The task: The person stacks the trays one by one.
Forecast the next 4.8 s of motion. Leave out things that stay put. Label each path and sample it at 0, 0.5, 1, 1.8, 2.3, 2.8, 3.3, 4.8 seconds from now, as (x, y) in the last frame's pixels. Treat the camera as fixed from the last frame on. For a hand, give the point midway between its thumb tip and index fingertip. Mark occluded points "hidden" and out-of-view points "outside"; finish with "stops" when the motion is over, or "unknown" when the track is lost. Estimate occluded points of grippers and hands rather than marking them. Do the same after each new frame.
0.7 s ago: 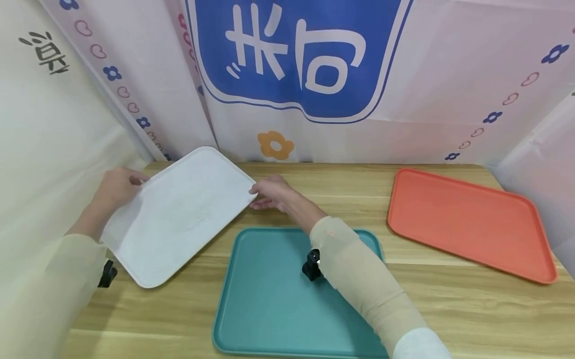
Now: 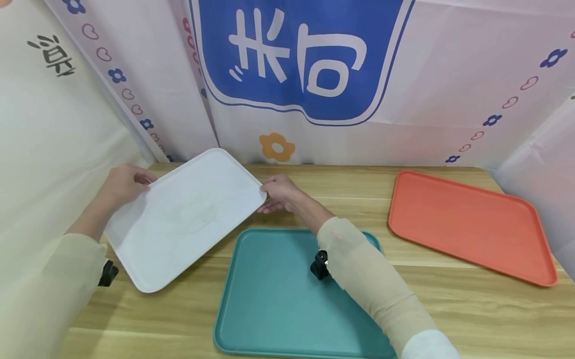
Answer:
white plastic tray: (184, 217) (188, 219) (190, 221) (193, 221) (203, 218) (204, 212) (204, 207) (208, 206)
left hand: (143, 183) (148, 182) (153, 183) (152, 189) (134, 204) (125, 203) (131, 210) (135, 218)
right hand: (252, 189) (254, 192) (257, 193) (261, 194) (266, 192) stops

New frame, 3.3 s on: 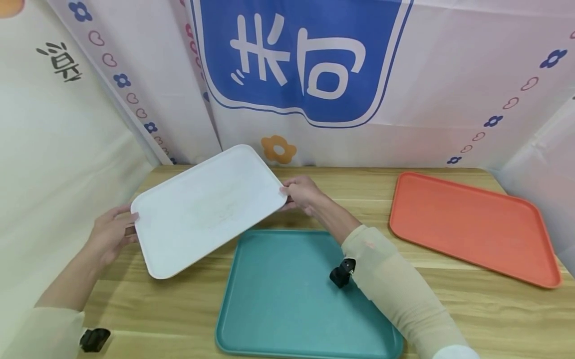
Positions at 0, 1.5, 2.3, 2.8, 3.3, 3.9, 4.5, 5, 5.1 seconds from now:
white plastic tray: (207, 208) (211, 208) (219, 213) (235, 214) (246, 217) (261, 218) (270, 220) (276, 219) (277, 219)
left hand: (135, 211) (139, 219) (144, 216) (161, 211) (175, 211) (189, 208) (197, 206) (204, 204) (205, 204)
right hand: (271, 189) (267, 190) (272, 183) (288, 184) (303, 188) (318, 193) (328, 196) (334, 198) (336, 199)

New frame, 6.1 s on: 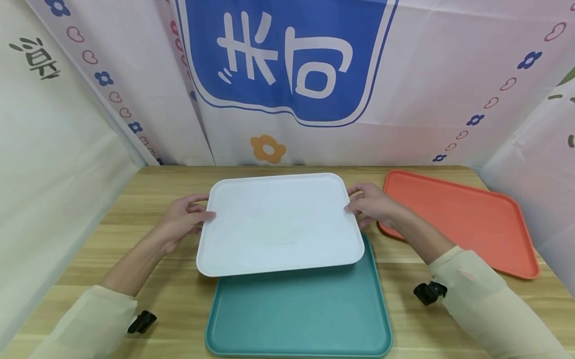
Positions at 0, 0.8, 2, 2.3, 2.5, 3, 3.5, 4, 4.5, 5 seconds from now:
white plastic tray: (279, 222) (287, 227) (292, 233) (293, 236) (294, 237) (298, 246) (301, 251) (301, 256) (301, 261) (300, 263)
left hand: (207, 206) (213, 208) (218, 212) (220, 214) (221, 215) (224, 222) (227, 226) (226, 229) (226, 234) (226, 235)
right hand: (336, 203) (344, 208) (350, 213) (352, 214) (353, 215) (356, 223) (358, 228) (357, 232) (360, 237) (360, 241)

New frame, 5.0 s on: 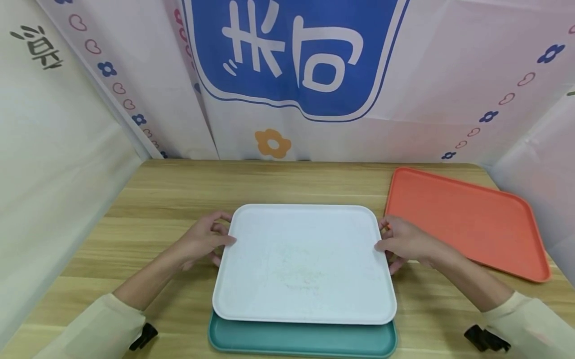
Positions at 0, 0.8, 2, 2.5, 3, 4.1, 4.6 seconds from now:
white plastic tray: (305, 261) (303, 265) (304, 274) (303, 277) stops
left hand: (229, 231) (229, 233) (229, 238) (227, 241) (227, 243) stops
right hand: (366, 240) (367, 244) (370, 249) stops

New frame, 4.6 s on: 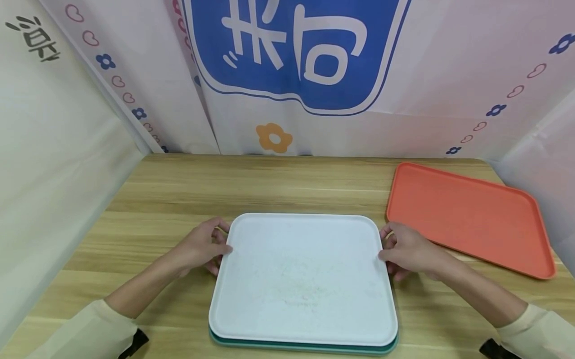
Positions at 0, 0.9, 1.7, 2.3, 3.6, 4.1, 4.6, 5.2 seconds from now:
left hand: (225, 242) (226, 243) (226, 230) (245, 214) (298, 207) (316, 198) (333, 192) (353, 197)
right hand: (370, 249) (371, 250) (371, 246) (385, 235) (435, 210) (452, 208) (471, 205) (495, 207)

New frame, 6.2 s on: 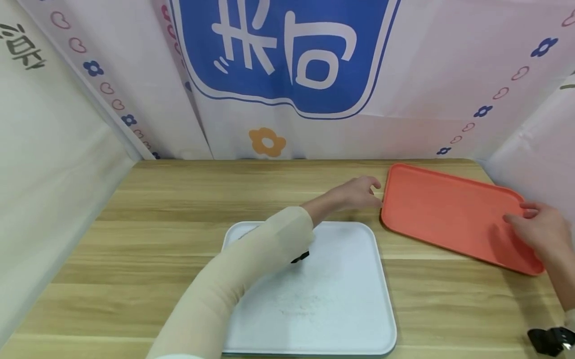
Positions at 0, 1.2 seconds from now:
left hand: (373, 195) (387, 196)

